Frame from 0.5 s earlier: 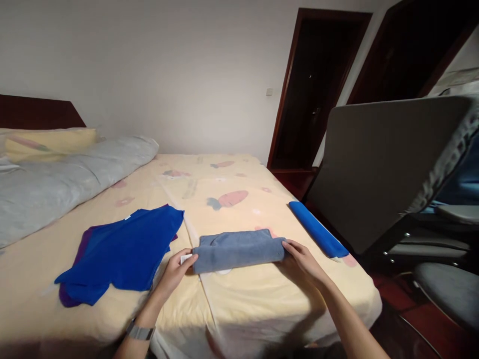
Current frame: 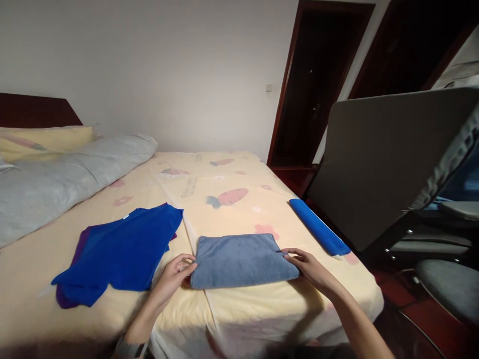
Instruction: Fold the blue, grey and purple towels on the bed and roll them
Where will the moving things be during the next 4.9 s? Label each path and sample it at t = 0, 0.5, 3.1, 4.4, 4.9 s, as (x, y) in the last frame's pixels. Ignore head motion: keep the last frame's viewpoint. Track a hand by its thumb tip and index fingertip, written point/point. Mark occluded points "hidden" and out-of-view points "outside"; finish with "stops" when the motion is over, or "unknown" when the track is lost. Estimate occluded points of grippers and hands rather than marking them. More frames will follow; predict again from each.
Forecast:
grey-blue towel: (240, 261) (241, 267) (241, 264) (312, 192) hidden
left hand: (198, 264)/(195, 262) (202, 270)/(199, 267) (189, 267)/(190, 262) (202, 254)/(202, 253) (204, 255)/(203, 254)
right hand: (283, 255)/(279, 254) (283, 264)/(281, 262) (291, 255)/(287, 250) (333, 200)/(336, 200) unknown

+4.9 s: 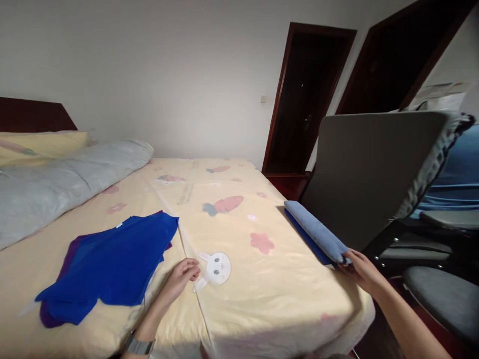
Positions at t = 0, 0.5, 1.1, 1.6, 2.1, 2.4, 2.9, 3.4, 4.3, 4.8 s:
bright blue towel with white tag: (113, 263) (113, 263) (107, 262) (190, 302) (212, 313) (211, 314) (216, 328) (220, 336) (224, 239) (221, 254)
left hand: (201, 266)/(199, 265) (181, 267)/(181, 263) (148, 277)/(149, 280) (236, 338)/(241, 331) (192, 273)/(190, 262) (193, 267)/(192, 261) (155, 313)/(153, 295) (166, 275)/(160, 271) (193, 270)/(192, 271) (186, 288)/(179, 300)

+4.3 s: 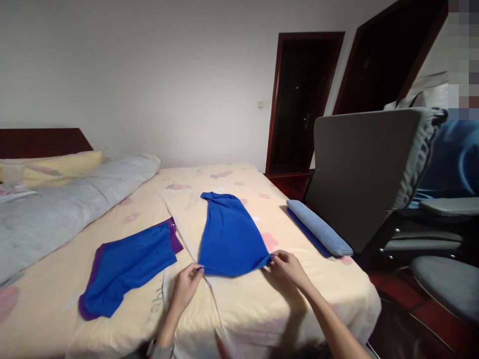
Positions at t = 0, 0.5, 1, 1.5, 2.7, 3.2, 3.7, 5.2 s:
bright blue towel with white tag: (229, 237) (227, 250) (225, 245) (226, 256) (227, 258) (226, 254) (227, 256) (225, 249)
left hand: (203, 266)/(203, 268) (198, 282)/(193, 292) (192, 270)/(192, 273) (194, 299)/(191, 305) (190, 317)/(187, 315) (193, 297)/(193, 297) unknown
right hand: (270, 254)/(271, 260) (268, 266)/(274, 275) (267, 252)/(266, 257) (273, 278)/(280, 289) (272, 289)/(280, 295) (270, 279)/(274, 284) (271, 286)/(274, 288) (274, 279)/(270, 281)

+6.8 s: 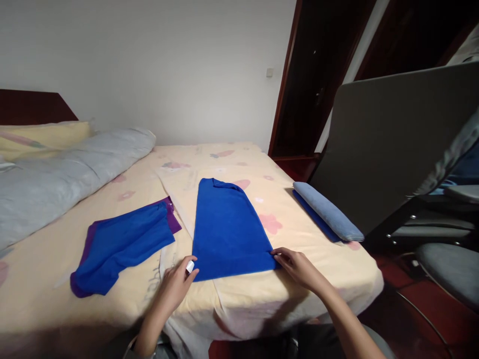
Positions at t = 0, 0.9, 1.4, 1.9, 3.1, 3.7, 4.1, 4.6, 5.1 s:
bright blue towel with white tag: (228, 231) (226, 232) (226, 230) (227, 229) (227, 221) (229, 233) stops
right hand: (276, 257)/(270, 255) (262, 263)/(253, 255) (266, 272)/(257, 250) (278, 264)/(264, 256) (265, 235)/(271, 244) (274, 251)/(281, 258) (274, 246)/(278, 256) (275, 252)/(281, 259) (273, 272)/(258, 256)

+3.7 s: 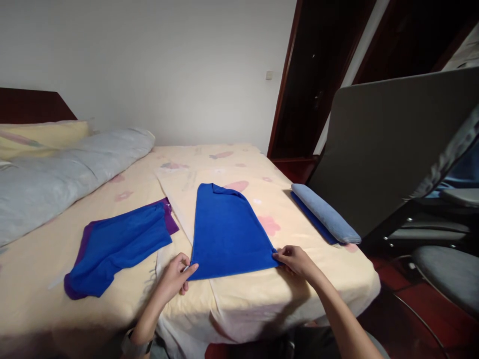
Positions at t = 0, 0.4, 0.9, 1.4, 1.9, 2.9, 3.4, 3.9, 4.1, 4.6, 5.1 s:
bright blue towel with white tag: (227, 234) (227, 234) (227, 235) (226, 234) (226, 228) (224, 224) (226, 230) (226, 237) stops
left hand: (199, 263)/(188, 265) (196, 261)/(189, 265) (195, 265)/(188, 268) (205, 281)/(214, 270) (193, 265)/(196, 262) (198, 242)/(189, 251) (196, 250)/(185, 259) (194, 262)/(184, 269) (192, 263)/(183, 267) (192, 268)/(188, 271) (192, 273)/(185, 269)
right hand: (271, 253)/(279, 259) (272, 248)/(275, 257) (273, 254)/(278, 261) (270, 274)/(255, 258) (273, 253)/(265, 248) (265, 235)/(267, 235) (271, 245)/(270, 238) (271, 255)/(269, 251) (271, 252)/(271, 250) (271, 254)/(273, 249) (272, 256)/(271, 253)

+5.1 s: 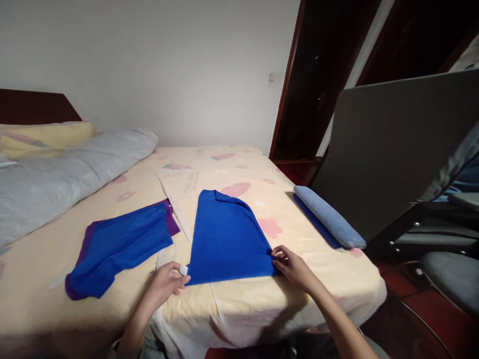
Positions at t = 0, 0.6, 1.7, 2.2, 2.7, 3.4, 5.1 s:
bright blue towel with white tag: (227, 240) (227, 239) (225, 228) (225, 228) (227, 231) (228, 241) (225, 226)
left hand: (192, 275)/(185, 271) (185, 284)/(199, 271) (195, 250)/(194, 258) (196, 246)/(193, 251) (191, 249)/(186, 249) (193, 263)/(194, 263) (195, 243)/(190, 254)
right hand: (274, 260)/(273, 256) (282, 276)/(265, 261) (267, 240)/(266, 241) (264, 237)/(267, 237) (272, 240)/(272, 236) (275, 255)/(270, 253) (267, 236)/(265, 239)

